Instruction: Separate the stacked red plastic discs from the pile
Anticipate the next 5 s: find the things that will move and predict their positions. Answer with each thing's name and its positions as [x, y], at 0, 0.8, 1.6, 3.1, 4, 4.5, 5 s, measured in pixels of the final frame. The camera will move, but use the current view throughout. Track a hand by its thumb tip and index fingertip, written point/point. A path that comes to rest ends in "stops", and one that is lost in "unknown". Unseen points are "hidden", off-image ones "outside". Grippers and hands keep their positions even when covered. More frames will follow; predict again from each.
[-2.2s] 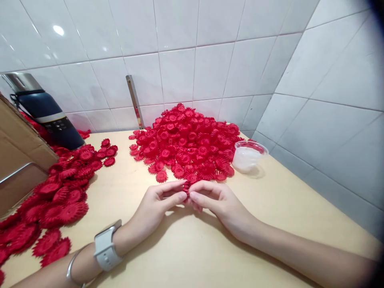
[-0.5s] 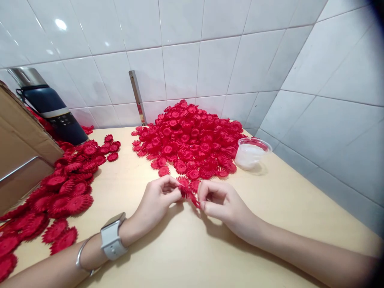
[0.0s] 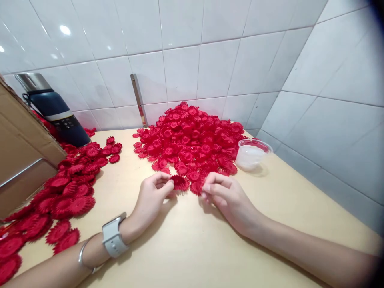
stack of red fringed discs: [179, 183] [189, 188] [190, 188] [187, 189] [182, 186] [179, 182] [182, 181]
red fringed disc: hidden hidden hidden hidden [190, 202] [192, 192] [196, 183]
left hand: [176, 182]/[177, 183] [186, 186]/[189, 184] [188, 188]/[193, 185] [181, 191]/[182, 183] [177, 190]/[173, 185] [174, 183]/[170, 180] [179, 177]/[175, 178]
right hand: [204, 190]/[209, 196] [197, 187]/[194, 188] [192, 194]/[194, 196] [195, 198]/[199, 202] [196, 210]/[200, 211] [196, 192]/[202, 199] [203, 176]/[206, 182]

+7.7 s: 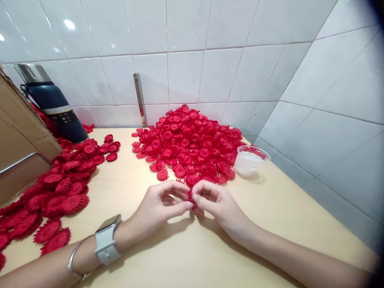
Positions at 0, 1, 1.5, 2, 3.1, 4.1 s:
stack of red fringed discs: [191, 198] [177, 182] [187, 192] [188, 193] [185, 203] [183, 195]
left hand: [193, 205]/[193, 196] [176, 180]/[173, 179] [185, 195]/[186, 188] [186, 195]/[188, 191] [178, 197]/[178, 188] [177, 192]/[179, 186]
right hand: [190, 197]/[195, 200] [205, 180]/[208, 185] [189, 193]/[192, 196] [188, 195]/[193, 200] [191, 212]/[196, 213] [191, 209]/[199, 213]

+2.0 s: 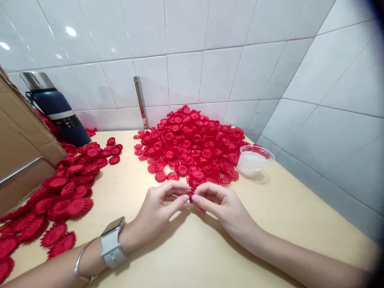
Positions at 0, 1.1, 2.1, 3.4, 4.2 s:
stack of red fringed discs: [191, 195] [188, 205] [186, 198] [185, 204] [185, 205]
red fringed disc: hidden hidden hidden [200, 204] [207, 192]
left hand: [189, 198]/[191, 193] [181, 199]/[181, 190] [180, 194]/[182, 188] [190, 206]/[193, 209] [186, 209]/[185, 201]
right hand: [191, 197]/[196, 202] [194, 214]/[200, 216] [194, 211]/[203, 215] [198, 209]/[197, 219] [204, 195]/[202, 204]

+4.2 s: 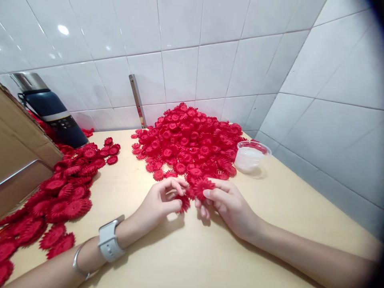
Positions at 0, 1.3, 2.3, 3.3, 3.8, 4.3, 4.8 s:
stack of red fringed discs: [183, 202] [179, 214] stops
red fringed disc: [204, 189] [192, 195] [192, 196] [193, 202] [191, 200] [194, 192] [194, 192]
left hand: [184, 207]/[183, 199] [185, 192]/[188, 203] [189, 204]/[193, 211] [191, 202]/[191, 207] [189, 196]/[188, 207] [173, 177]/[176, 167] [178, 208]/[181, 208]
right hand: [201, 192]/[200, 202] [191, 193]/[200, 215] [189, 205]/[202, 224] [190, 201]/[202, 218] [191, 200]/[205, 222] [212, 175]/[194, 179] [212, 174]/[211, 160]

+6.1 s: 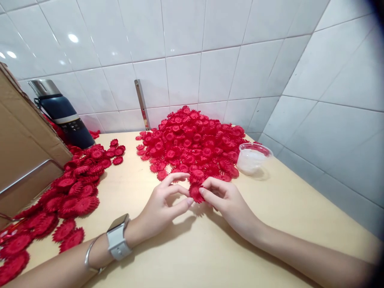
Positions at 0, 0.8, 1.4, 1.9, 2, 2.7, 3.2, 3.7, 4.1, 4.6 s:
stack of red fringed discs: [197, 192] [198, 194] [196, 198] [194, 202] [193, 202] [193, 200] [197, 203] [196, 203] [194, 200] [190, 188]
left hand: [192, 200]/[195, 203] [190, 199]/[196, 201] [190, 197]/[197, 204] [190, 196]/[195, 206] [189, 194]/[194, 204] [189, 194]/[194, 203] [195, 201]/[197, 206] [194, 199]/[197, 207] [191, 200]/[196, 207] [180, 182]/[183, 187]
right hand: [198, 189]/[203, 198] [197, 195]/[204, 204] [196, 198]/[203, 201] [194, 199]/[199, 207] [194, 199]/[197, 205] [195, 198]/[197, 205] [195, 197]/[198, 205] [195, 199]/[198, 205] [195, 206]/[200, 208] [195, 202]/[202, 207]

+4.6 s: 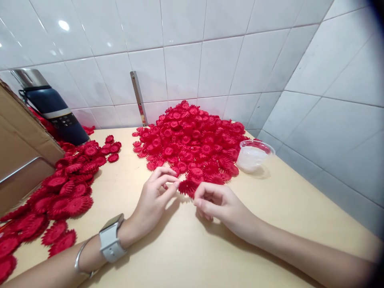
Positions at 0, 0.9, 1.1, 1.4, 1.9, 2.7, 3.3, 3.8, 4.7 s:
stack of red fringed discs: [188, 189] [192, 194] [191, 194] [190, 195] [193, 207] [192, 201] [190, 197] [194, 214] [195, 209]
left hand: [177, 182]/[181, 186] [184, 196]/[191, 202] [184, 194]/[189, 199] [182, 192]/[186, 199] [180, 192]/[185, 199] [186, 195]/[190, 204] [178, 191]/[185, 196] [182, 200]/[192, 207] [199, 218]/[191, 220]
right hand: [193, 203]/[200, 208] [188, 203]/[205, 215] [189, 202]/[202, 212] [194, 204]/[200, 214] [207, 223]/[215, 233] [194, 197]/[202, 207] [196, 203]/[207, 213] [207, 231]/[220, 242] [199, 216]/[214, 225]

